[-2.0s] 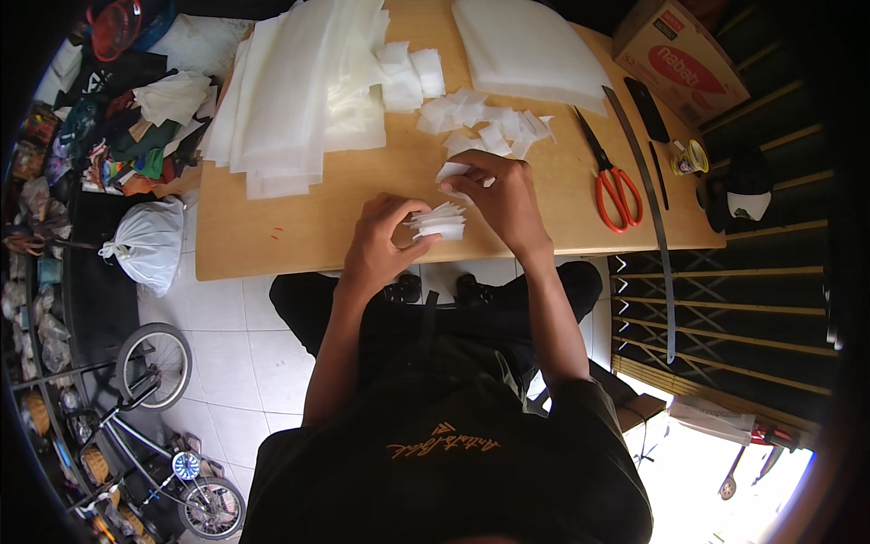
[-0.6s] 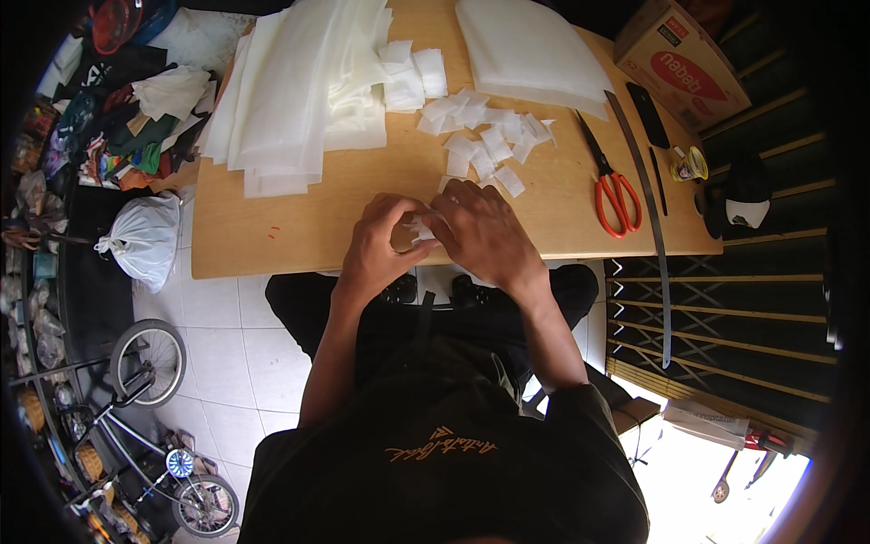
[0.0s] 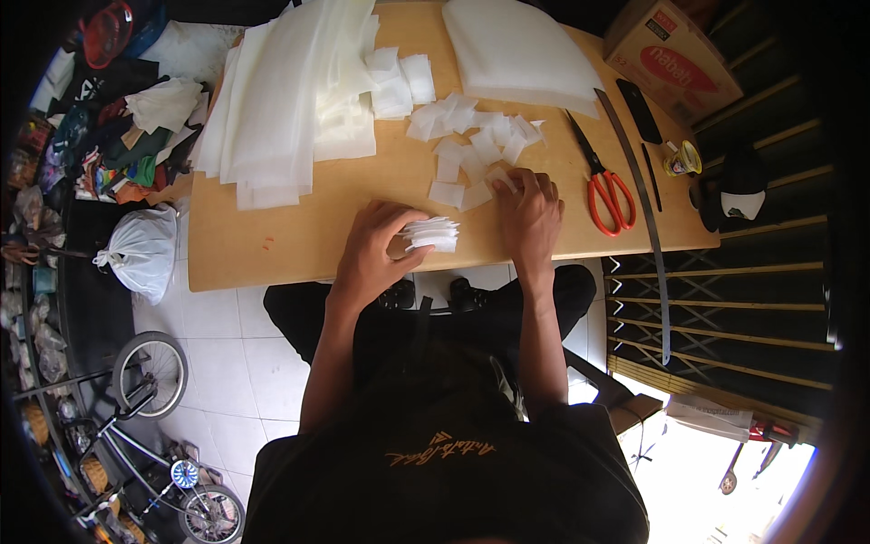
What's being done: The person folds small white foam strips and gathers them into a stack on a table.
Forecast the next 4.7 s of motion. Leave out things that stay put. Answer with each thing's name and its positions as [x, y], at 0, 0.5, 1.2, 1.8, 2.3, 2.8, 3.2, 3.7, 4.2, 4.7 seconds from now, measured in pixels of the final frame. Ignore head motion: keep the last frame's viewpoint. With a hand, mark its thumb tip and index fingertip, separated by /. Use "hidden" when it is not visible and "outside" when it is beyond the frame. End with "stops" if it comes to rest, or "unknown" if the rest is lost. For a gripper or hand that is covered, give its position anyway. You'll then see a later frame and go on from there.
small white foam strip: [500, 178] [422, 212] hidden hidden hidden hidden hidden hidden hidden hidden
small white foam strip: [447, 194] [447, 194] [447, 194] [457, 191] [422, 212] hidden hidden hidden hidden hidden
small white foam strip: hidden hidden hidden hidden hidden hidden hidden hidden [497, 208] [428, 212]
right hand: [500, 185]/[513, 178] [445, 212]/[441, 206] [429, 226]/[432, 216] [447, 198]/[459, 181] [434, 209]/[436, 201] [428, 231]/[434, 218] [437, 260]/[442, 217] [449, 256]/[452, 218] [486, 211]/[502, 196] [443, 212]/[439, 205]

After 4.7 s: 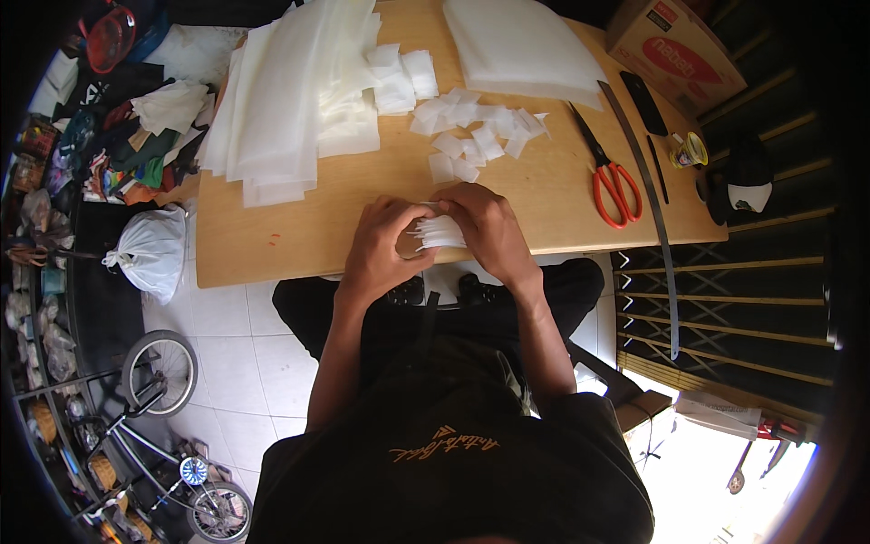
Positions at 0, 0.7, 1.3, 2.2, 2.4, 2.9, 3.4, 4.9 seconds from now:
small white foam strip: [465, 171] [465, 171] [448, 162] [440, 213] [449, 219] hidden hidden hidden
small white foam strip: hidden hidden hidden [445, 150] [445, 150] [445, 150] [445, 150] [436, 210]
right hand: [448, 206]/[443, 198] [435, 237]/[444, 216] [438, 166]/[459, 157] [440, 218]/[442, 209] [434, 225]/[441, 210] [435, 240]/[444, 210] [451, 243]/[454, 206] [455, 213]/[444, 204]

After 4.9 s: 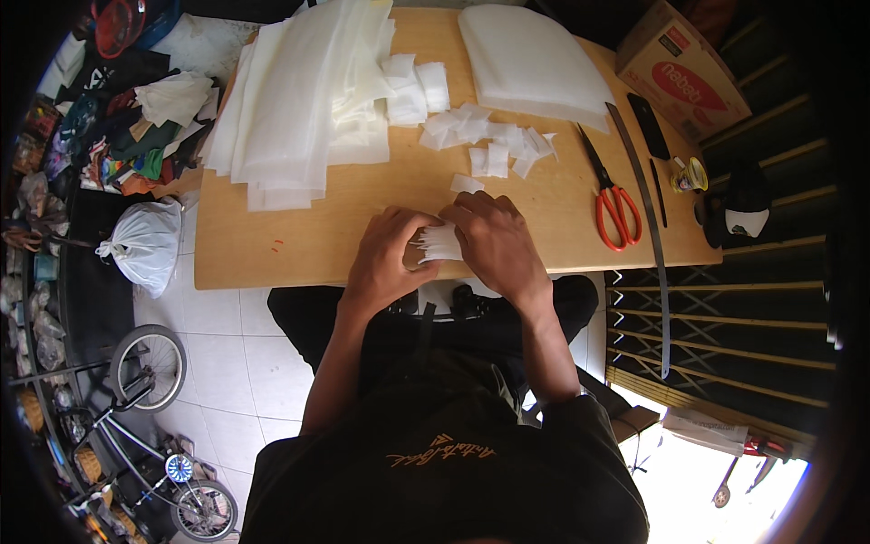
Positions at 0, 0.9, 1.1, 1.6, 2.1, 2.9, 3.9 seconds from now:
stack of folded white foam strips: [440, 243] [444, 239] [444, 241] [451, 240] [486, 249] [470, 250] [468, 245]
small white foam strip: [466, 185] [466, 185] [466, 185] [466, 185] [463, 185] [463, 217] hidden
left hand: [436, 260]/[435, 225] [435, 255]/[432, 218] [434, 259]/[434, 223] [438, 249]/[437, 212] [460, 187]/[451, 172] [459, 218]/[459, 209] [466, 268]/[463, 224]
right hand: [461, 229]/[450, 219] [440, 248]/[450, 222] [447, 262]/[451, 224] [458, 264]/[458, 222] [488, 271]/[491, 232] [477, 273]/[478, 231] [473, 270]/[478, 225]

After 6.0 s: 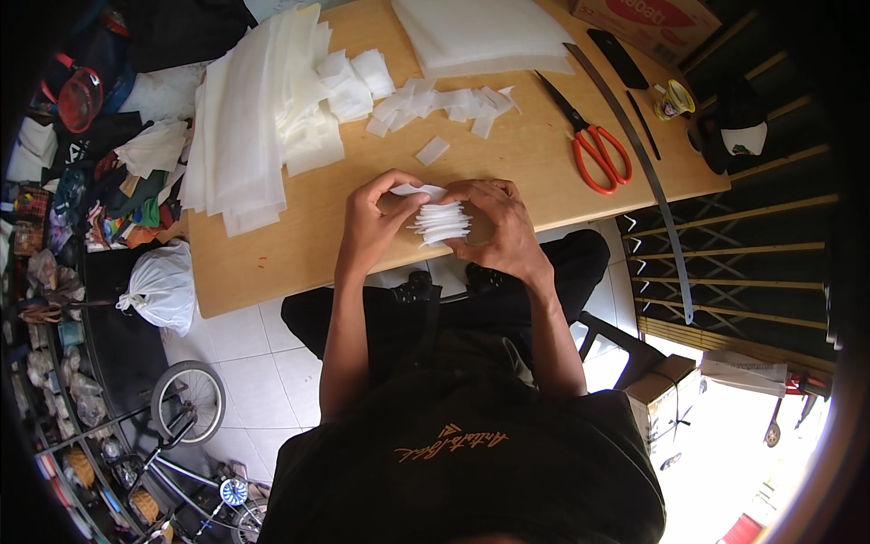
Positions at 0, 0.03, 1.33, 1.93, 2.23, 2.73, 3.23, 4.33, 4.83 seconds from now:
stack of folded white foam strips: [442, 222] [442, 222] [443, 221] [447, 213] [435, 209] [445, 208] [438, 211] [407, 63] [415, 63]
small white foam strip: [416, 190] [416, 191] [429, 178] [438, 194] hidden hidden hidden hidden hidden
left hand: [424, 195]/[419, 189] [423, 194]/[419, 189] [425, 182]/[425, 175] [442, 209]/[432, 186] [445, 230]/[421, 180] [446, 227]/[427, 178] [433, 229]/[424, 182] [452, 141]/[434, 111] [453, 141]/[438, 118]
right hand: [456, 244]/[446, 202] [455, 243]/[446, 201] [459, 241]/[446, 199] [458, 239]/[451, 185] [450, 235]/[440, 183] [447, 233]/[442, 180] [444, 226]/[441, 184] [400, 60]/[418, 65] [410, 55]/[435, 71]

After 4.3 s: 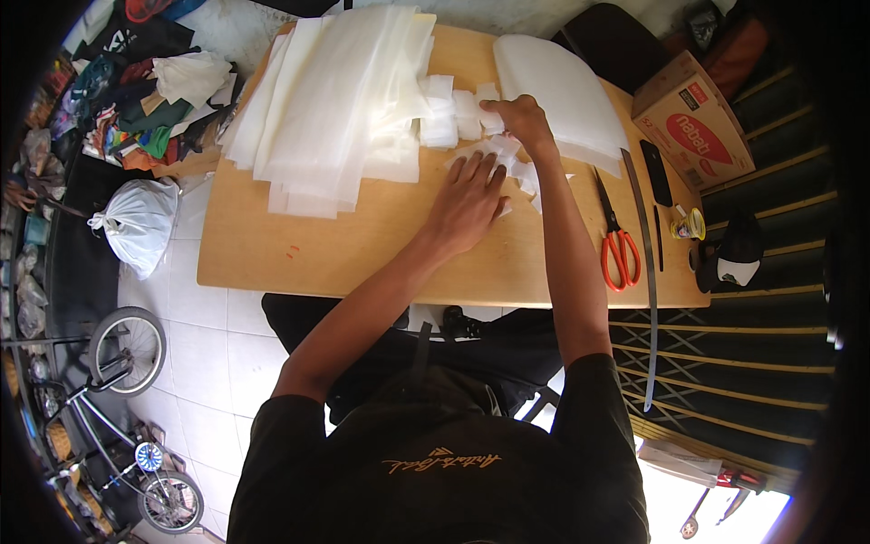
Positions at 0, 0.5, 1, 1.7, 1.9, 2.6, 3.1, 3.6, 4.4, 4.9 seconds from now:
pile of loose white foam pieces: [510, 163] [510, 163] [516, 173] [523, 201] [527, 216] [557, 226] stops
small bundle of white foam strips: hidden hidden hidden hidden hidden [476, 228] [534, 226] [533, 220] [478, 236] [477, 231]
left hand: [504, 200]/[498, 167] [506, 201]/[500, 175] [491, 191]/[496, 170] [487, 196]/[490, 175] [497, 212]/[499, 186] [455, 231]/[458, 222] [486, 194]/[479, 181] [477, 189]/[468, 179] [466, 235]/[467, 224] [464, 204]/[456, 189]
right hand: [482, 105]/[493, 115] [490, 103]/[503, 126] [526, 108]/[530, 117] [548, 205]/[556, 190] [533, 219]/[544, 201] [487, 235]/[496, 215] [532, 224]/[532, 222] [533, 217]/[534, 216] [481, 245]/[486, 229] [487, 239]/[492, 231]

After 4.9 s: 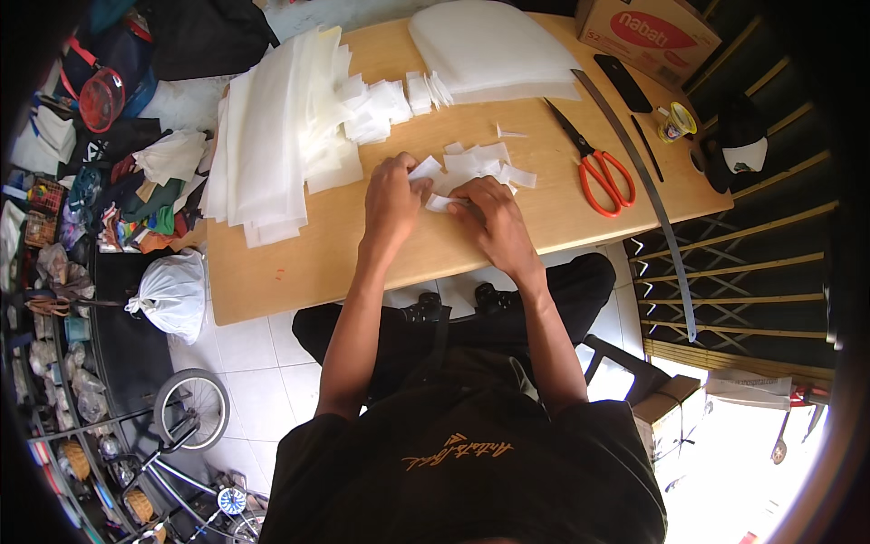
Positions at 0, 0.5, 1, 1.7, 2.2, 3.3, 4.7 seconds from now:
small bundle of white foam strips: [440, 204] [440, 211] [439, 214] [444, 216] [437, 217] [458, 231] [454, 234]
small white foam strip: [424, 170] [422, 194] [404, 187] [445, 208] hidden hidden hidden
left hand: [429, 183]/[417, 172] [420, 203]/[418, 198] [406, 197]/[406, 185] [437, 221]/[436, 206] [423, 227]/[430, 204] [438, 237]/[443, 226] [440, 238]/[445, 223]
right hand: [453, 208]/[455, 200] [451, 213]/[453, 200] [450, 216]/[447, 200] [449, 216]/[447, 192] [454, 228]/[443, 208] [499, 201]/[505, 189] [460, 245]/[454, 227]

